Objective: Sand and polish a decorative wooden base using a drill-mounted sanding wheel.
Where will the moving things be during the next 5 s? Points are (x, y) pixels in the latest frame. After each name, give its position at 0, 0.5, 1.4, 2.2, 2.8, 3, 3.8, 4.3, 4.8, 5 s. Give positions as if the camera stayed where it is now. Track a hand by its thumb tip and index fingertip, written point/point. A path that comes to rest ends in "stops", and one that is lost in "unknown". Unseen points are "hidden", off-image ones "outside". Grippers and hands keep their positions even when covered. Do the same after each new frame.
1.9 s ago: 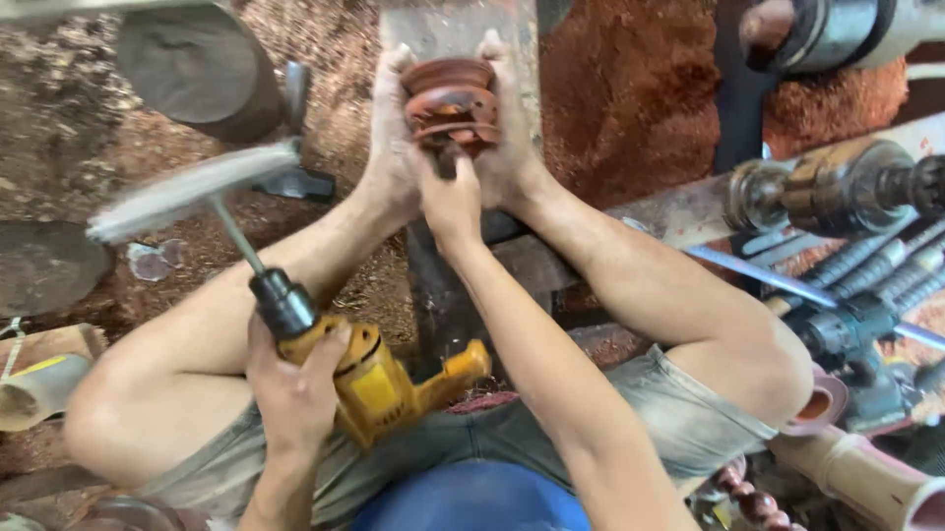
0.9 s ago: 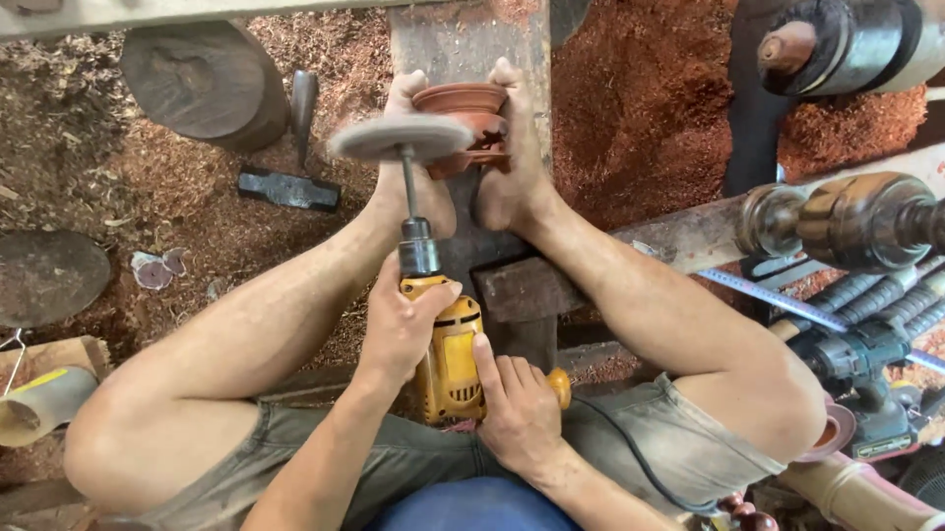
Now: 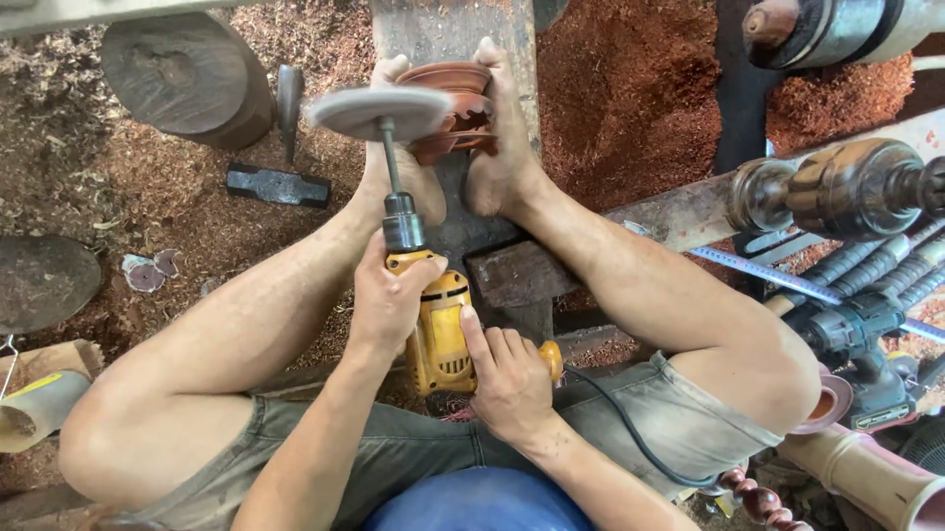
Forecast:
yellow drill with sanding wheel: (425, 289) (448, 293) (433, 304) (502, 261) (476, 252) (493, 244) (449, 245) (428, 244) (346, 325) (346, 322)
carved reddish wooden base: (455, 109) (455, 109) (455, 109) (455, 109) (455, 109) (455, 109) (455, 109) (455, 109) (470, 96) (450, 101)
left hand: (439, 260)/(421, 235) (466, 269)/(446, 232) (446, 279)/(425, 256) (531, 245)/(490, 182) (504, 224)/(459, 163) (522, 225)/(487, 163) (469, 218)/(428, 151) (451, 217)/(415, 176) (355, 300)/(312, 261) (349, 298)/(322, 276)
right hand: (480, 370)/(471, 307) (487, 386)/(491, 320) (483, 377)/(476, 325) (493, 345)/(547, 300) (485, 325)/(524, 282) (482, 330)/(537, 276) (451, 311)/(498, 266) (456, 316)/(476, 261) (445, 99)/(447, 97) (490, 102)/(473, 85)

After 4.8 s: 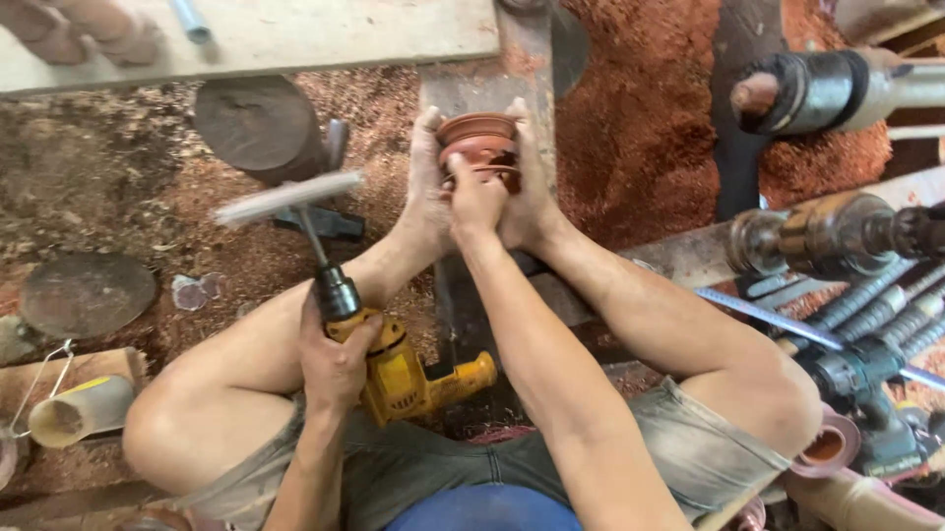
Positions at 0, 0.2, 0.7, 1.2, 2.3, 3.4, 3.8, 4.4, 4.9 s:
yellow drill with sanding wheel: (366, 339) (363, 341) (431, 284) (477, 274) (470, 272) (502, 289) (441, 296) (507, 290) (513, 312)
left hand: (376, 317)/(340, 282) (368, 318)/(344, 299) (441, 261)/(416, 224) (497, 257)/(461, 195) (487, 249)/(446, 187) (523, 268)/(480, 206) (456, 268)/(437, 244) (530, 272)/(486, 211) (535, 292)/(492, 234)
right hand: (456, 155)/(457, 154) (494, 158)/(480, 145) (468, 196)/(481, 131) (494, 141)/(470, 130) (475, 346)/(509, 286) (503, 374)/(538, 307) (490, 368)/(493, 297) (503, 373)/(542, 310) (512, 391)/(551, 330)

